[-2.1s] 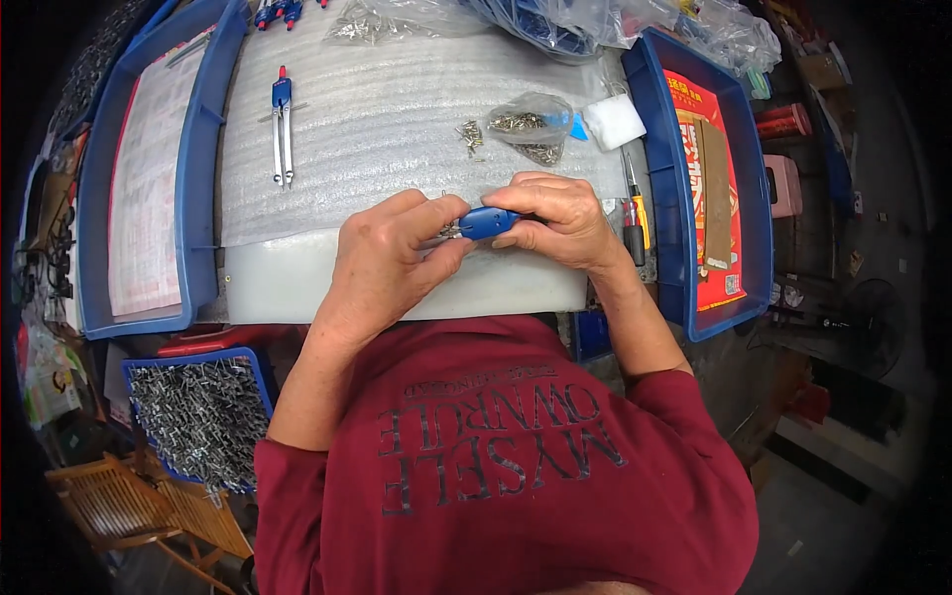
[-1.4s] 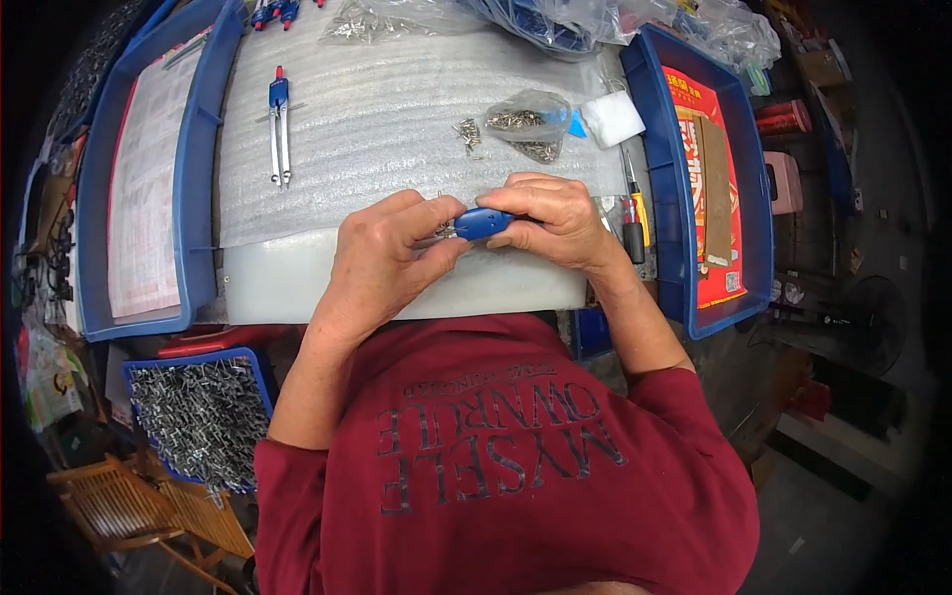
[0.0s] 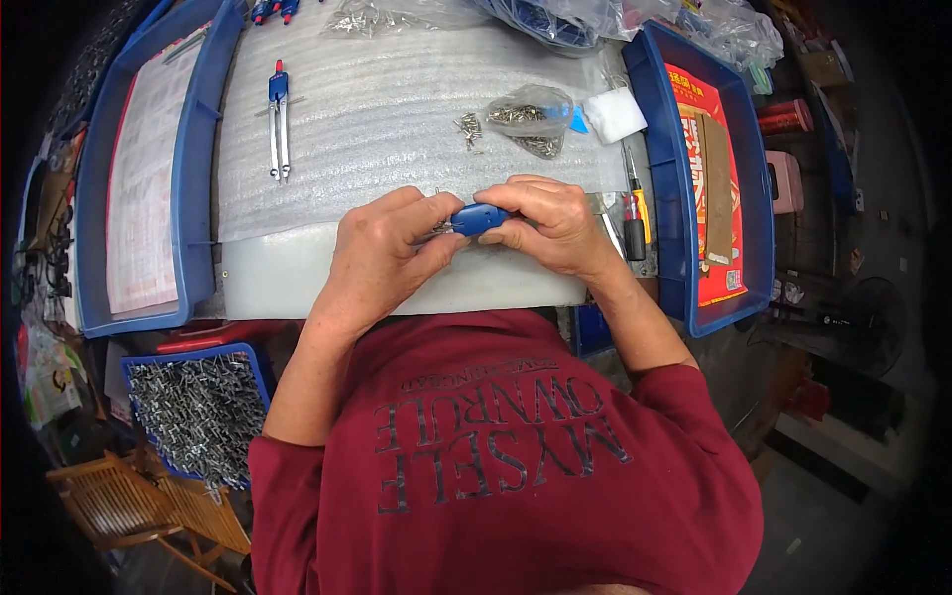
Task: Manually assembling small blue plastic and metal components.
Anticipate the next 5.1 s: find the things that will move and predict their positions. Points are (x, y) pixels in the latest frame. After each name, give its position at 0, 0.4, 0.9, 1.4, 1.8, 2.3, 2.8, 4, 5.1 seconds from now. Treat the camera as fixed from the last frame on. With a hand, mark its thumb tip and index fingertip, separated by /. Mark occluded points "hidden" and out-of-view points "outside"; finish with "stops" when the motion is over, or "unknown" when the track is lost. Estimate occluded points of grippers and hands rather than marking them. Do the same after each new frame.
left hand: (449, 239)/(457, 207) (459, 244)/(464, 210) (433, 251)/(457, 203) (444, 252)/(463, 210) (447, 249)/(470, 206) stops
right hand: (481, 240)/(480, 203) (492, 245)/(484, 207) (491, 243)/(484, 201) (486, 249)/(484, 207) (494, 246)/(488, 200) (503, 247)/(495, 201) (505, 245)/(496, 201) (503, 236)/(495, 191) (508, 243)/(499, 196)

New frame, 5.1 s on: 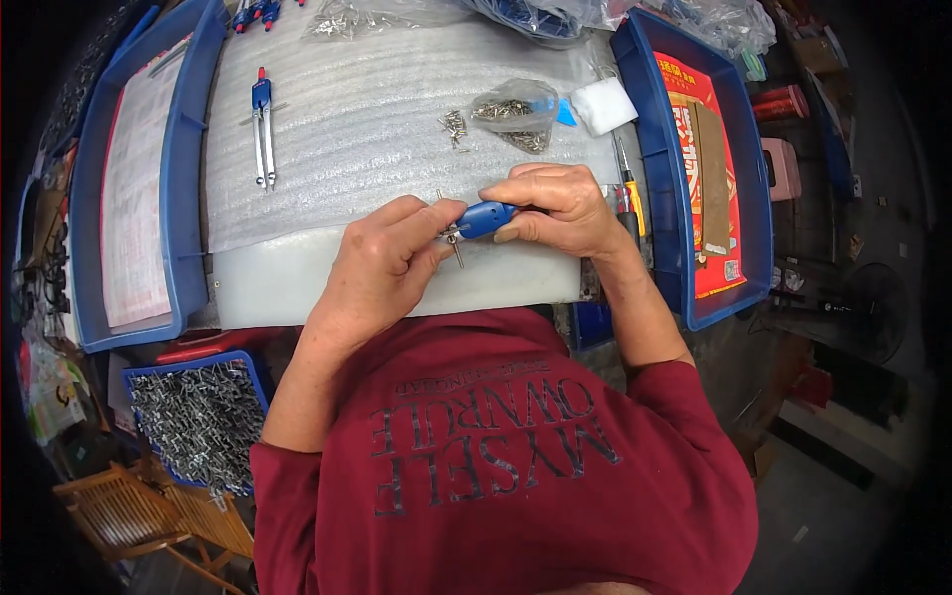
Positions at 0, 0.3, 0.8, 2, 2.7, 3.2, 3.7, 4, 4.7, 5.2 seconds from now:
metal drawing compass with blue plastic head: (472, 223) (469, 218) (467, 221) (464, 221) (463, 222) (459, 217) (457, 217) (449, 212) (421, 186) (418, 184)
right hand: (496, 242)/(485, 195) (492, 237)/(484, 190) (493, 239)/(481, 193) (485, 240)/(478, 192) (488, 238)/(477, 195) (480, 232)/(471, 191) (479, 236)/(468, 181) (510, 202)/(499, 159) (484, 160)/(484, 150) (477, 155)/(480, 149)

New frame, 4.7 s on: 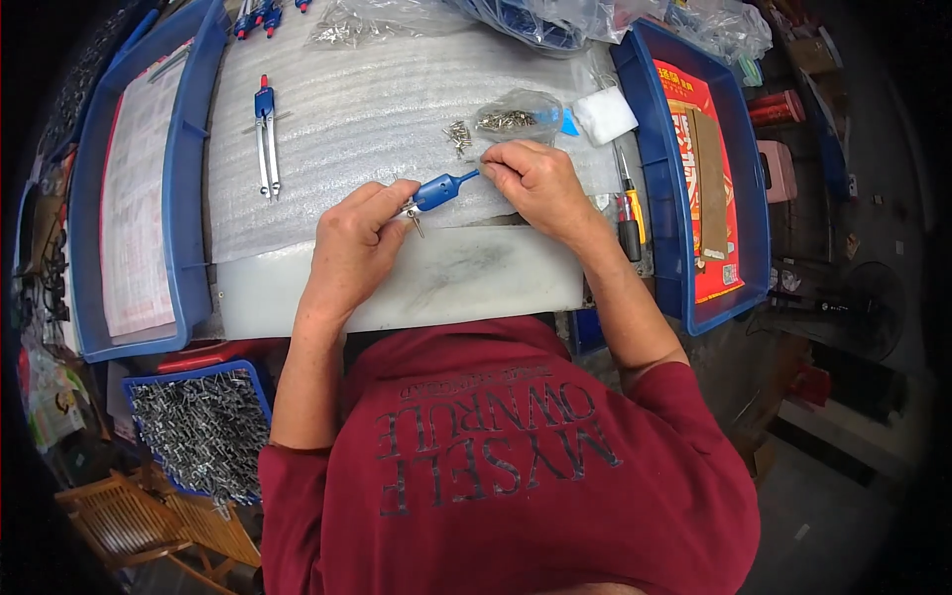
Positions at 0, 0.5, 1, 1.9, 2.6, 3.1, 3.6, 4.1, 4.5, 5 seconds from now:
right hand: (488, 170)/(488, 160) (481, 165)/(483, 159) (482, 163)/(484, 158) (475, 167)/(475, 159) (449, 180)/(451, 178) (456, 184)/(456, 176) (458, 190)/(453, 182) (448, 182)/(452, 171) (441, 177)/(445, 180) (440, 176)/(449, 191)

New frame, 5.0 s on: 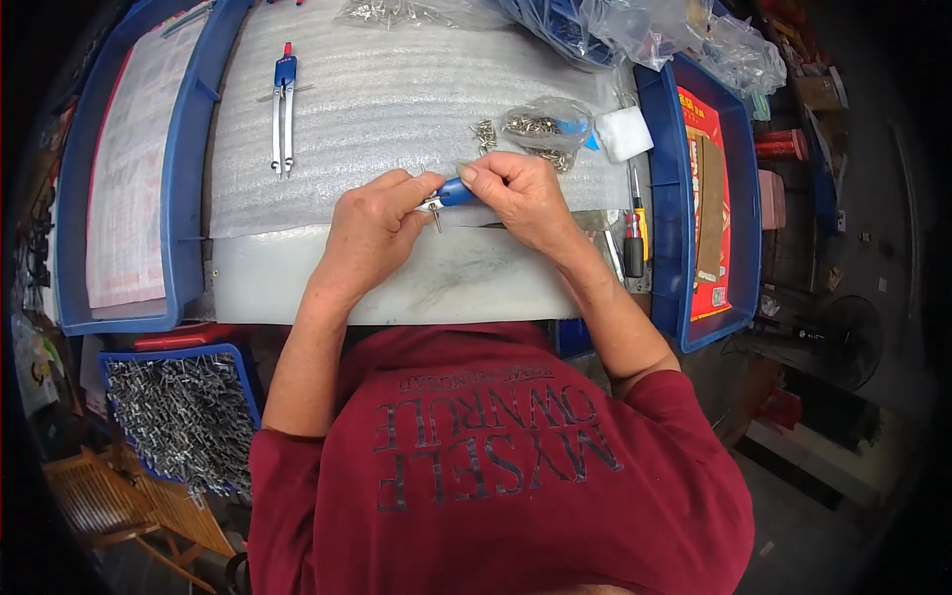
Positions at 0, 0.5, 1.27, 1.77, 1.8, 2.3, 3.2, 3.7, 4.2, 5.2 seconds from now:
right hand: (462, 172)/(467, 189) (461, 176)/(464, 191) (503, 148)/(505, 143) (489, 148)/(495, 146) (489, 148)/(495, 146) (499, 147)/(499, 144) (500, 145)/(502, 144) (492, 172)/(494, 170) (488, 167)/(488, 165) (492, 161)/(490, 156)

